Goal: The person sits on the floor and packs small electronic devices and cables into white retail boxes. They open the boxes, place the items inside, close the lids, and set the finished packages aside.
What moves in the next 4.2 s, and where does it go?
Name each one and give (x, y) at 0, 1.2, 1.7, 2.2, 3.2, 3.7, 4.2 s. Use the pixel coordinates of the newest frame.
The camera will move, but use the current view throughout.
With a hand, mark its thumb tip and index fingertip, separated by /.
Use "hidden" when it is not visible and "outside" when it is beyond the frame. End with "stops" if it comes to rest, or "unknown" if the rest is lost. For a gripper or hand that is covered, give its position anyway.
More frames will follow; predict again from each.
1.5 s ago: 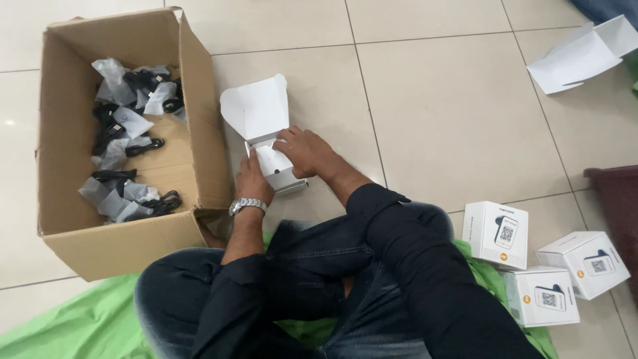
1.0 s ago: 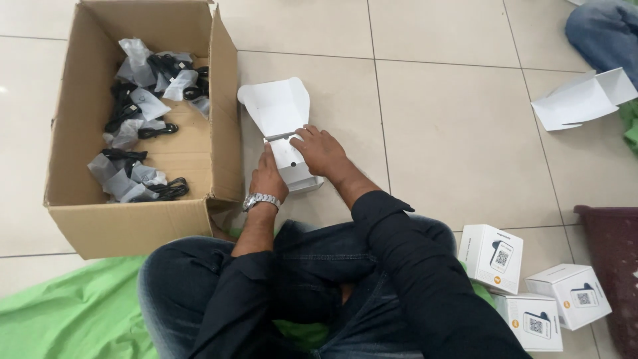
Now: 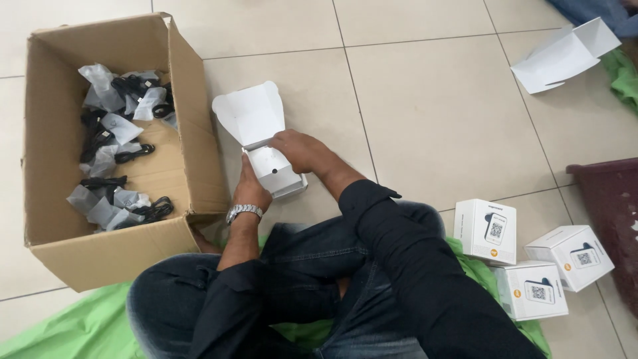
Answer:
white retail box: (266, 150) (269, 150) (265, 134) (281, 168) (282, 174) (283, 170) (284, 167)
left hand: (262, 190)/(240, 152) (264, 139)/(213, 132) (235, 120)/(233, 113) (266, 181)/(259, 140) (265, 178)/(249, 177) (271, 182)/(265, 183) (274, 182)/(268, 182)
right hand: (292, 161)/(270, 147) (287, 155)/(302, 134) (288, 119)/(293, 108) (304, 169)/(293, 132) (302, 173)/(310, 176) (303, 177)/(305, 181) (305, 176)/(305, 180)

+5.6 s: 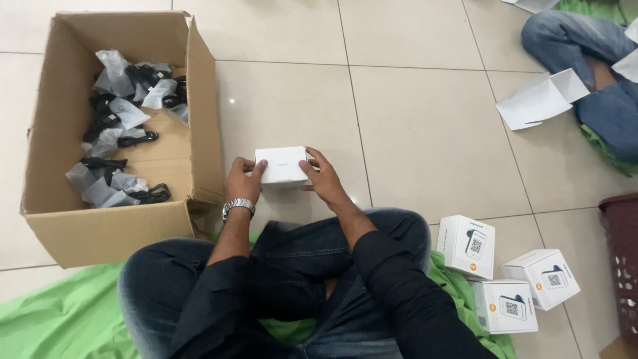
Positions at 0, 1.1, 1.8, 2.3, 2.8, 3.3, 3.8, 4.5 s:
white retail box: (282, 167) outside outside outside outside outside outside hidden
white retail box: (467, 246) (467, 246) (467, 246) (476, 214) (419, 115) (271, 165) (287, 183) (272, 189)
left hand: (264, 161)/(251, 165) outside (161, 186)/(162, 174) (487, 219)/(475, 198) (392, 126)/(375, 115) (260, 166)/(246, 164) (260, 169)/(264, 168) (271, 177)/(244, 162)
right hand: (300, 160)/(306, 146) (11, 270)/(19, 220) (226, 196)/(210, 177) (458, 235)/(503, 218) (412, 143)/(447, 116) (299, 171)/(295, 180) (319, 160)/(314, 165) (298, 181)/(301, 185)

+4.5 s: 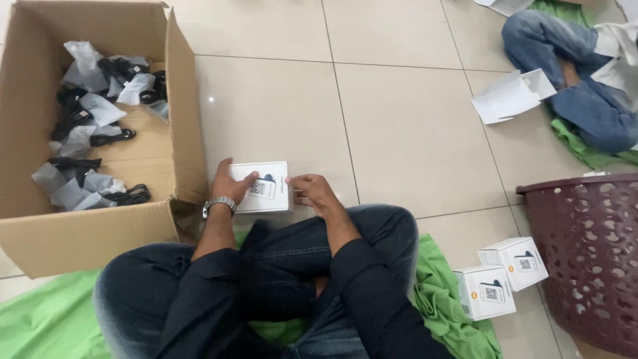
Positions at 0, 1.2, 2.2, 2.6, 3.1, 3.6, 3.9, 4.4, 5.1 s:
white retail box: (259, 187) (258, 158) (261, 152) (260, 150) (258, 142) stops
white cardboard insert: hidden (260, 157) (320, 148) (321, 170) (335, 171) stops
plastic-wrapped power adapter: (102, 109) (102, 109) (102, 109) (102, 109) (102, 109) (94, 103) (90, 108) (118, 123) (247, 156)
coiled black cable: hidden hidden hidden hidden (149, 85) (160, 79) (152, 78) (206, 97) (265, 165)
left hand: (257, 176)/(229, 160) (266, 181)/(240, 152) (240, 179)/(234, 157) (242, 179)/(231, 166) (157, 116)/(156, 109) (134, 120)/(114, 106) (104, 120)/(91, 110) (125, 121)/(117, 101) (246, 172)/(239, 134)
right hand: (287, 180)/(289, 183) (277, 124)/(264, 127) (324, 164)/(328, 146) (307, 177)/(315, 160) (197, 134)/(196, 126) (157, 108)/(158, 109) (153, 109)/(151, 110) (209, 98)/(214, 92) (273, 160)/(266, 143)

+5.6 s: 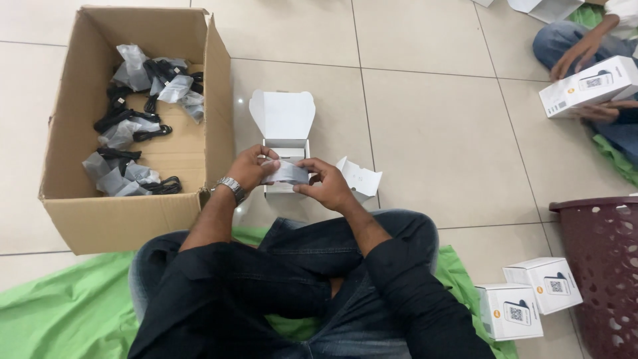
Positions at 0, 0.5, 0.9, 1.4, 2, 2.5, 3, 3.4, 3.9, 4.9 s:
white retail box: (284, 150) (284, 150) (284, 150) (285, 137) (283, 136) (282, 134) (280, 135) (282, 138) (288, 152) (297, 159)
white cardboard insert: (359, 181) (359, 181) (359, 181) (359, 181) (359, 181) (359, 181) (359, 181) (359, 181) (354, 173) (294, 169)
plastic-wrapped power adapter: (286, 173) (306, 173) (300, 172) (284, 165) (283, 162) (282, 156) (280, 154) (284, 156) (288, 167) hidden
coiled black cable: (287, 169) (285, 167) (284, 166) (274, 159) hidden hidden hidden hidden (302, 165) hidden
left hand: (280, 167)/(277, 161) (296, 171)/(300, 171) (292, 179)/(293, 178) (271, 172)/(273, 164) (268, 165)/(270, 169) (268, 164)/(271, 168) (267, 166)/(270, 170) (267, 163)/(269, 168) (279, 182)/(276, 173) (271, 182)/(281, 146)
right hand: (295, 189)/(296, 167) (294, 183)/(303, 159) (295, 184)/(295, 161) (288, 174)/(284, 154) (287, 170)/(282, 152) (286, 164)/(287, 149) (284, 160)/(286, 150) (287, 166)/(290, 147) (363, 188)/(370, 167) (301, 195)/(304, 155)

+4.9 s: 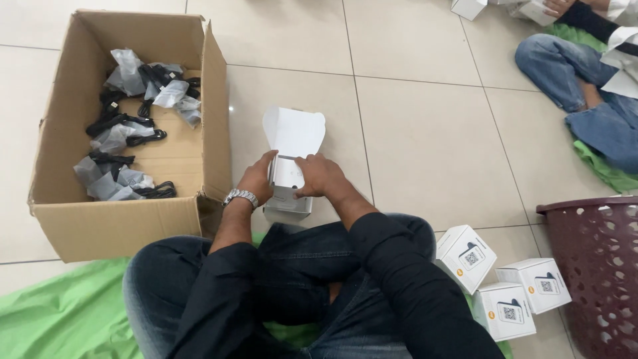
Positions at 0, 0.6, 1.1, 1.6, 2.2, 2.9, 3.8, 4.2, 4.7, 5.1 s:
white retail box: (292, 165) (291, 158) (292, 158) (286, 158) (290, 151) (297, 172) (298, 180) (294, 182) (297, 173) (299, 168)
left hand: (266, 188)/(275, 152) (278, 182)/(274, 153) (276, 174)/(272, 139) (247, 120)/(260, 130) (265, 150)/(255, 135) (281, 181)/(273, 146) (275, 177)/(263, 181) (274, 186)/(267, 188) (278, 182)/(275, 191) (284, 183)/(278, 185)
right hand: (296, 200)/(299, 161) (303, 196)/(305, 153) (298, 191)/(310, 152) (319, 127)/(312, 138) (311, 159)/(310, 137) (310, 182)/(311, 144) (312, 194)/(320, 164) (307, 199)/(312, 172) (316, 179)/(315, 174) (323, 170)/(316, 173)

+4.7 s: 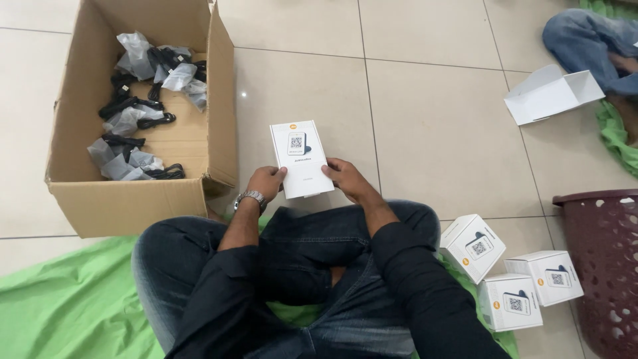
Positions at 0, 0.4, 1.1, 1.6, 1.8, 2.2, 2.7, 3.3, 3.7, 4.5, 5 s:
white retail box: (301, 160) (303, 154) (297, 157) (190, 82) outside (11, 220) (24, 220) stops
white retail box: (473, 247) (473, 247) (473, 247) (473, 247) (473, 247) (473, 247) (473, 247) (490, 228) (362, 139) (294, 170) (295, 159)
left hand: (284, 169)/(281, 178) (289, 170)/(284, 172) (278, 154)/(268, 158) (162, 102)/(143, 99) outside (24, 246)/outside (248, 160)/(251, 145) (394, 185)/(389, 186) (342, 132)/(334, 138) (263, 135)/(265, 146) (279, 148)/(248, 135)
right hand: (321, 166)/(321, 161) (328, 157)/(321, 160) (313, 149)/(321, 137) (219, 101)/(238, 70) (21, 145)/(39, 87) (46, 248)/(36, 210) (362, 139)/(373, 117) (466, 249)/(509, 215) (360, 174)/(364, 117) (323, 153)/(319, 162) (324, 160)/(328, 156)

